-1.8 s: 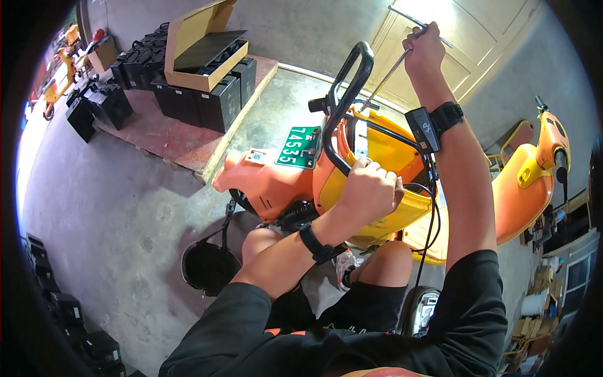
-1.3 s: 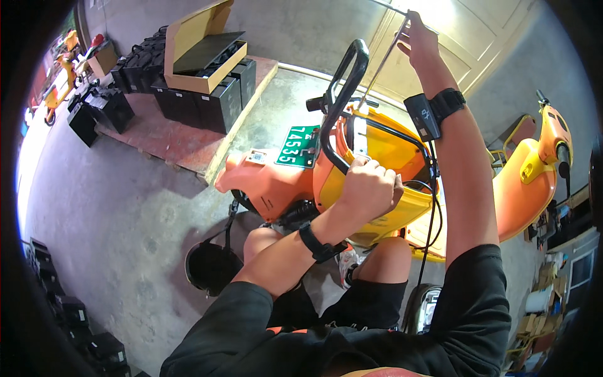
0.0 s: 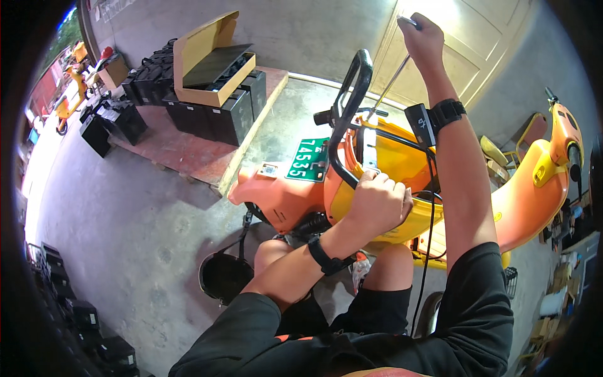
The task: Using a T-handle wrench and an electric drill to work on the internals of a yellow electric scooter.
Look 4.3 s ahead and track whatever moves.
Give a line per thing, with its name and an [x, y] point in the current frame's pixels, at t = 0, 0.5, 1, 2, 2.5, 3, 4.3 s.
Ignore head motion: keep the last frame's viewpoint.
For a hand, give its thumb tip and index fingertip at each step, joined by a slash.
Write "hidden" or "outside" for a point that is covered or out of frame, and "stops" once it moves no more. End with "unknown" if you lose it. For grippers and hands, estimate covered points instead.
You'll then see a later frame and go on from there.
right hand: [397, 19]/[403, 28] [401, 26]/[404, 25] [409, 30]/[422, 42] [429, 20]/[414, 20] [435, 20]/[432, 29] [424, 23]/[424, 35] [374, 19]/[386, 19]

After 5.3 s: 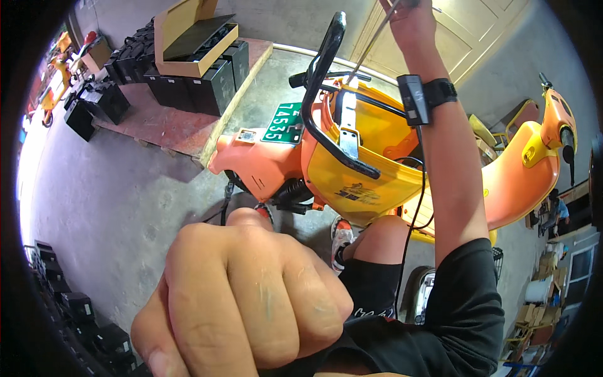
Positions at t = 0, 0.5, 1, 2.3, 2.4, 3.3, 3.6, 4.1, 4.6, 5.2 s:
metal T-handle wrench: [377, 34] [396, 48] [386, 35] [390, 47] [388, 49] [386, 48] [385, 37] [390, 43] [404, 57] [382, 40]
left hand: outside outside outside [157, 345]/[153, 346] [157, 344]/[152, 344] [169, 361]/[157, 354] [126, 331]/[140, 334] [375, 139]/[369, 136] [371, 142]/[359, 143] [370, 144]/[361, 144]
right hand: outside [430, 19]/[422, 16] [411, 10]/[408, 6] [431, 26]/[423, 25] [433, 27]/[424, 26] [427, 20]/[425, 24] [415, 5]/[410, 9] [441, 17]/[429, 9] [434, 24]/[426, 23] outside

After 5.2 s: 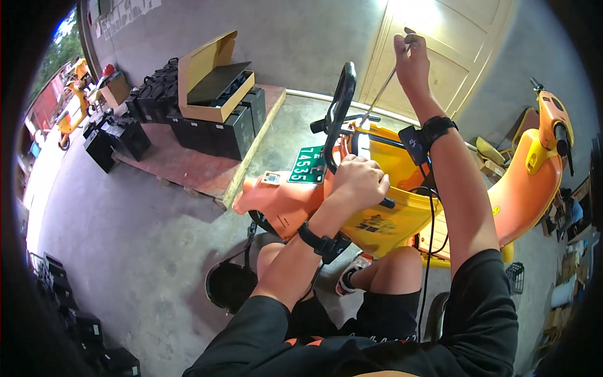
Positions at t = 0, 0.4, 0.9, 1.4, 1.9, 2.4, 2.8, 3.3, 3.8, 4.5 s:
metal T-handle wrench: [386, 83] [384, 77] [405, 92] [382, 77] [386, 85] [385, 78] [383, 78] [407, 98] [427, 111] [462, 154]
right hand: [395, 38]/[404, 37] [384, 47]/[389, 38] [409, 56]/[416, 67] [403, 29]/[391, 27] [400, 39]/[395, 50] [397, 37]/[397, 35] [402, 32]/[390, 30] [416, 71]/[418, 79] [476, 98]/[465, 106] [466, 182]/[468, 179]

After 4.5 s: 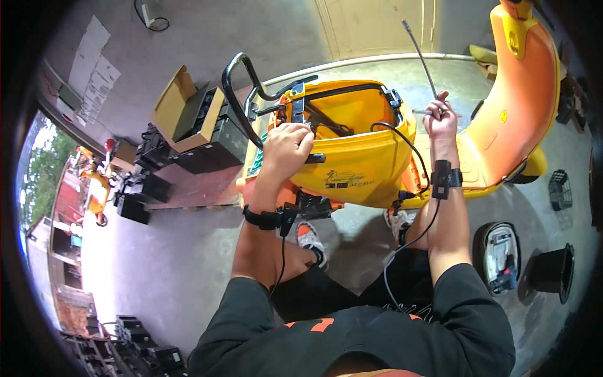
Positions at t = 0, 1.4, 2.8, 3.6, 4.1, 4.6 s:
metal T-handle wrench: [425, 68] [416, 114] stops
left hand: [311, 136]/[309, 135] [292, 87]/[289, 86] [292, 90]/[283, 90] stops
right hand: [445, 97]/[444, 92] [430, 104]/[430, 102] stops

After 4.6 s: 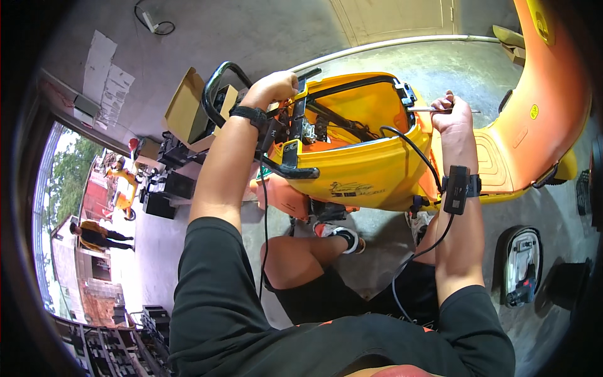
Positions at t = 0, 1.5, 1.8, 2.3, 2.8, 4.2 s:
metal T-handle wrench: [437, 110] [453, 100] [461, 101] [444, 110] [443, 111] [449, 116]
black tubular scooter rear rack: [217, 109] [217, 109] [217, 109] [217, 109] [241, 121] [243, 140]
left hand: [297, 92]/[291, 91] [274, 260]/[276, 264] [291, 268]/[293, 270] [251, 231]/[255, 234] [239, 101]/[235, 88] [229, 152]/[217, 149]
right hand: [449, 97]/[447, 94] [461, 91]/[463, 92] [469, 91]/[472, 92] [459, 98]/[459, 98] [456, 99]/[457, 98] [462, 103]/[463, 101]

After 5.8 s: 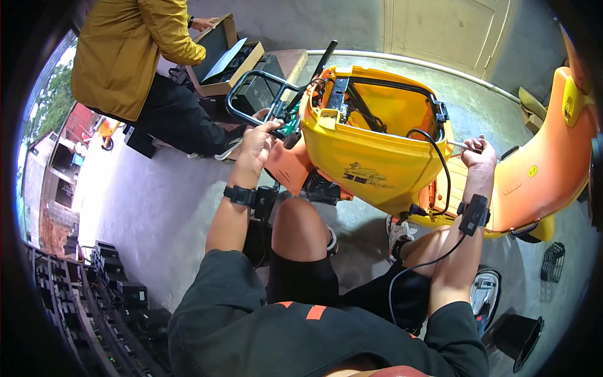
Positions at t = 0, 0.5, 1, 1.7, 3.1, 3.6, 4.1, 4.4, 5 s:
metal T-handle wrench: [464, 145] [467, 147] [468, 146] [519, 202] [426, 284] [432, 286] stops
blue cordless electric drill: [483, 319] [483, 319] [483, 319] [483, 319] [483, 319] [483, 319] [482, 320] [497, 328] [462, 315]
left hand: [278, 125]/[269, 112] [277, 123]/[271, 124] [269, 123]/[262, 110] [297, 143]/[301, 133] [259, 191]/[254, 179] [303, 192]/[304, 181] [299, 211]/[302, 203] [325, 218]/[330, 213] [401, 320]/[415, 270]
right hand: [480, 139]/[481, 139] [479, 138]/[481, 137] [481, 137]/[483, 136] [555, 194]/[552, 193] [400, 295]/[401, 293] [464, 318]/[467, 320] [470, 319]/[464, 325] [475, 334]/[471, 328] [431, 310]/[419, 296]

